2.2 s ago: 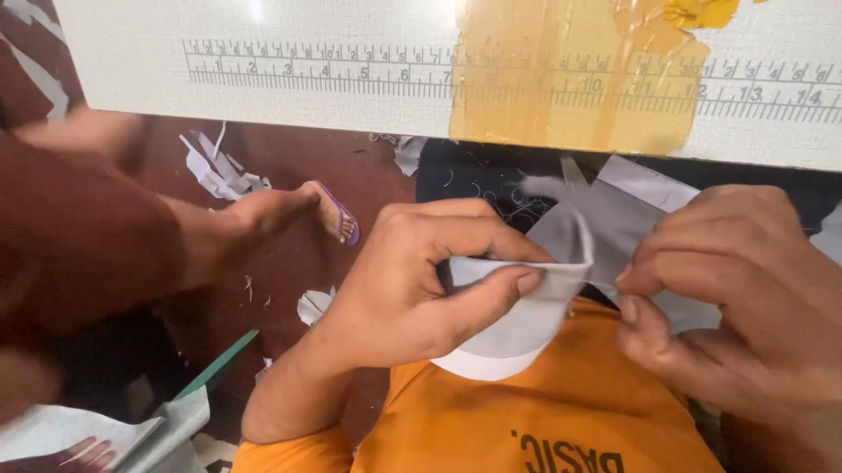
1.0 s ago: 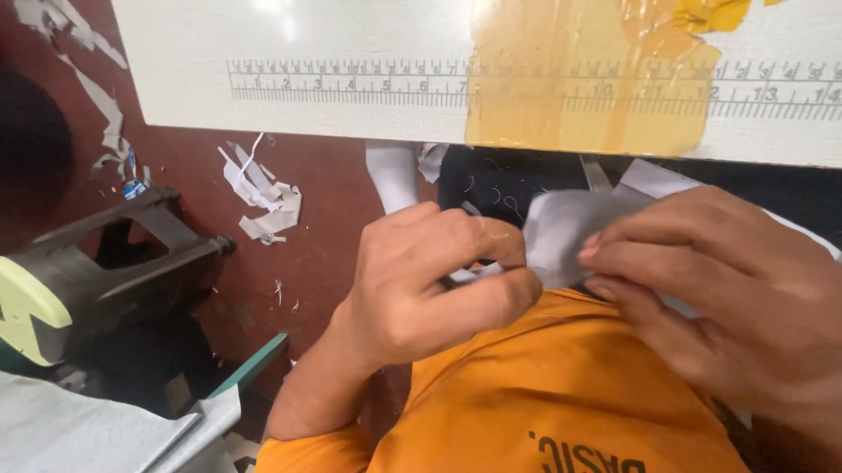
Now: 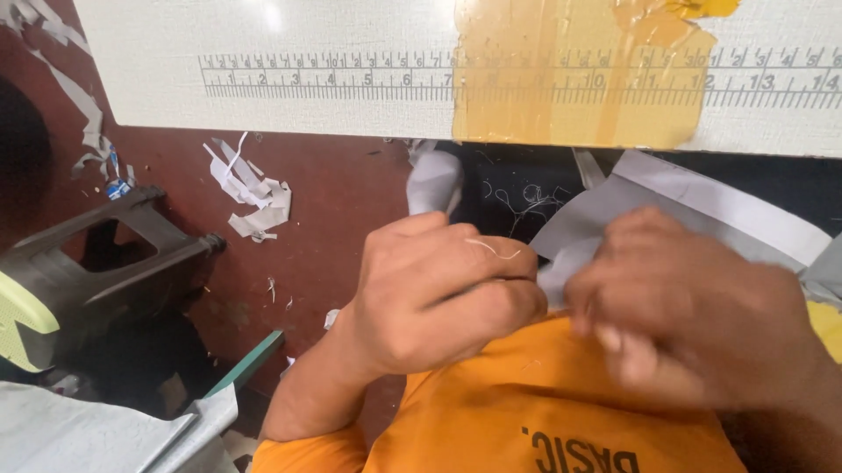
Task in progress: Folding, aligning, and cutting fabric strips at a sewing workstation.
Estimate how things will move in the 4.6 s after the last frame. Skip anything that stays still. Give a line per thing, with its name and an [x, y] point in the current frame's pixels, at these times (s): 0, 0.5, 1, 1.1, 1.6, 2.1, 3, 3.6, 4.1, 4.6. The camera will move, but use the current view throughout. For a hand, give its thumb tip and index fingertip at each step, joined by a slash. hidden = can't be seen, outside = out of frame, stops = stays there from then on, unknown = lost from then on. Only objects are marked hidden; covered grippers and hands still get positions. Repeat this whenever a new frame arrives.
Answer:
grey fabric collar piece with white band: [555, 273] [547, 281] [532, 286] [528, 282] [545, 270] [544, 280] [538, 294] [563, 237] [565, 242] [565, 250]
left hand: [525, 291]/[533, 299] [490, 251]/[531, 230] [511, 257]/[518, 258] [511, 262]/[530, 262] [519, 272]/[545, 282] [519, 271]/[545, 278] [500, 293]/[515, 288] [518, 251]/[512, 281] [523, 259]/[529, 290] [517, 267]/[519, 284]
right hand: [603, 319]/[589, 338] [592, 251]/[585, 243] [592, 228]/[601, 196] [571, 262]/[562, 250] [582, 279]/[582, 265] [572, 273]/[600, 271] [635, 230]/[645, 224] [602, 311]/[604, 278] [591, 299]/[615, 308] [580, 280]/[593, 274]

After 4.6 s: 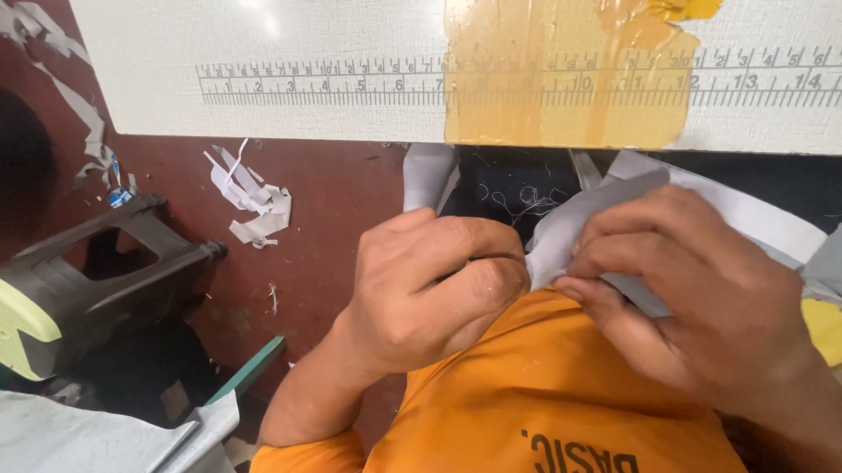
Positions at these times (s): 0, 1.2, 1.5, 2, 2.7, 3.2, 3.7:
grey fabric collar piece with white band: [555, 247] [535, 285] [534, 282] [520, 302] [538, 299] [520, 267] [529, 268]
left hand: [505, 263]/[510, 282] [512, 266]/[519, 257] [524, 260]/[534, 253] [510, 272]/[532, 265] [519, 283]/[555, 276] [472, 287]/[527, 296] [538, 257]/[518, 245]
right hand: [571, 277]/[584, 271] [594, 241]/[593, 235] [589, 272]/[574, 256] [626, 287]/[635, 267] [624, 301]/[624, 293] [622, 279]/[593, 259] [589, 247]/[583, 231]

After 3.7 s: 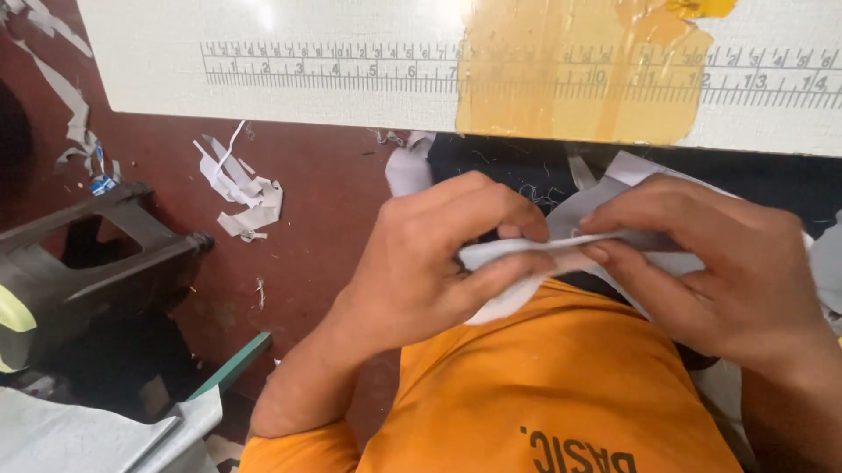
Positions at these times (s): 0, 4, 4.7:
grey fabric collar piece with white band: [539, 263] [492, 103] [603, 47]
left hand: [552, 251]/[533, 239] outside outside
right hand: [598, 245]/[592, 229] [576, 318]/[593, 283] outside

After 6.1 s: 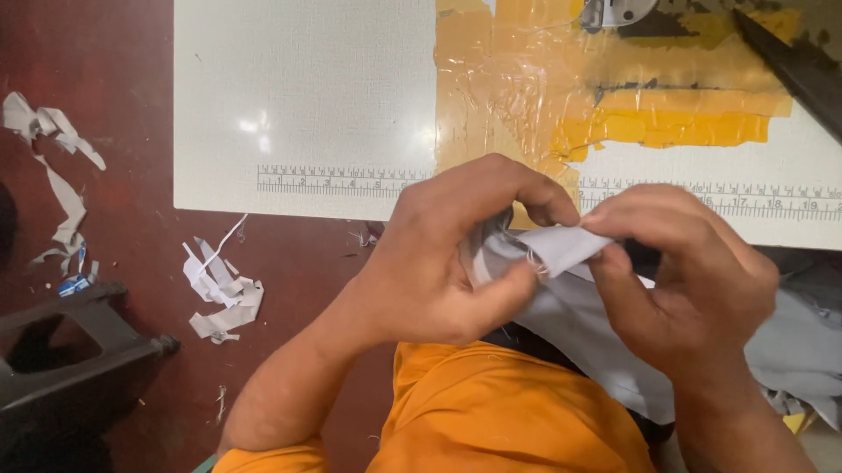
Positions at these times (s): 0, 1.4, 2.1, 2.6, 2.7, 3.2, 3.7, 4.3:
grey fabric collar piece with white band: [546, 263] [559, 279] [524, 307] [515, 281] [514, 276] [512, 271] [515, 289] [503, 300]
left hand: [525, 265]/[566, 222] [520, 263]/[525, 292] [537, 405]/[542, 404] [534, 300]/[531, 320] [533, 287]/[529, 292] [534, 279]/[524, 283] [532, 298]/[538, 309] [540, 357]/[536, 368]
right hand: [601, 238]/[597, 221] [602, 286]/[588, 286] [601, 414]/[612, 445] [548, 315]/[556, 300] [561, 300]/[560, 284] [560, 296]/[568, 292] [625, 249]/[611, 258] [605, 378]/[706, 351]

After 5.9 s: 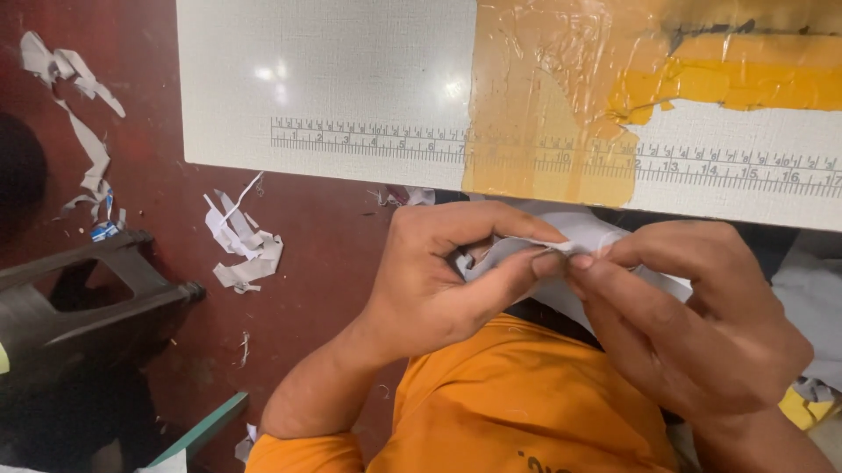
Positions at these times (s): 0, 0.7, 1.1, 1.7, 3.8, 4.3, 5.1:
grey fabric collar piece with white band: [546, 243] [558, 248] [530, 245] [535, 264] [534, 240] [545, 250] [553, 252]
dark metal scissors: hidden hidden hidden hidden [703, 258] [637, 282] [637, 283]
left hand: [555, 257]/[559, 242] [552, 266]/[575, 262] [538, 246]/[537, 242] [557, 281]/[551, 292] [536, 239]/[541, 222] [545, 258]/[550, 237] [555, 265]/[552, 254]
right hand: [584, 271]/[582, 261] [625, 275]/[626, 284] [618, 301]/[624, 284] [585, 280]/[597, 266] [707, 274]/[658, 275] [616, 287]/[610, 288] [616, 290]/[625, 304]

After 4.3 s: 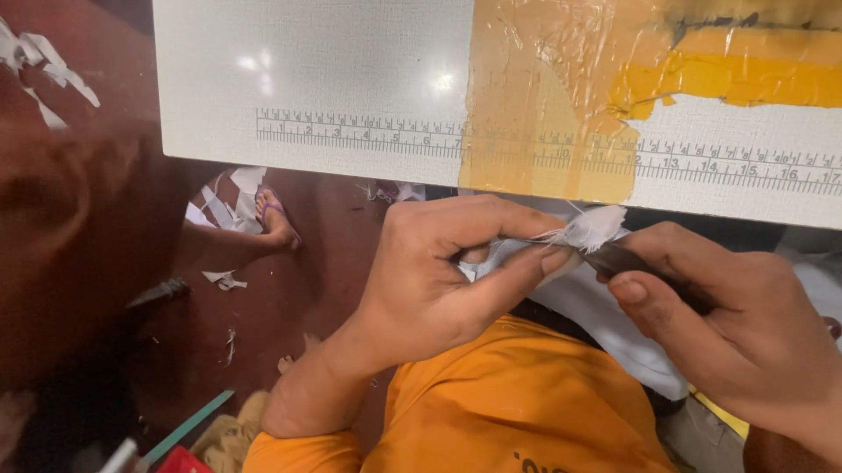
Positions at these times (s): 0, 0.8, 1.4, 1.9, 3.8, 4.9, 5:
grey fabric collar piece with white band: [559, 243] [567, 245] [561, 250] [569, 249] [548, 144] [488, 60] [498, 66]
dark metal scissors: [651, 276] [652, 277] [616, 269] [638, 275] [832, 25] stops
left hand: [558, 252]/[565, 229] [570, 260]/[567, 248] [565, 260]/[572, 258] [575, 270]/[566, 259] [554, 68]/[548, 8] [473, 183]/[516, 139] [491, 202]/[526, 148]
right hand: [624, 281]/[616, 283] [625, 284]/[632, 299] [636, 281]/[616, 320] [620, 286]/[656, 312] [602, 268]/[584, 236] [575, 140]/[579, 153] [572, 151]/[580, 161]

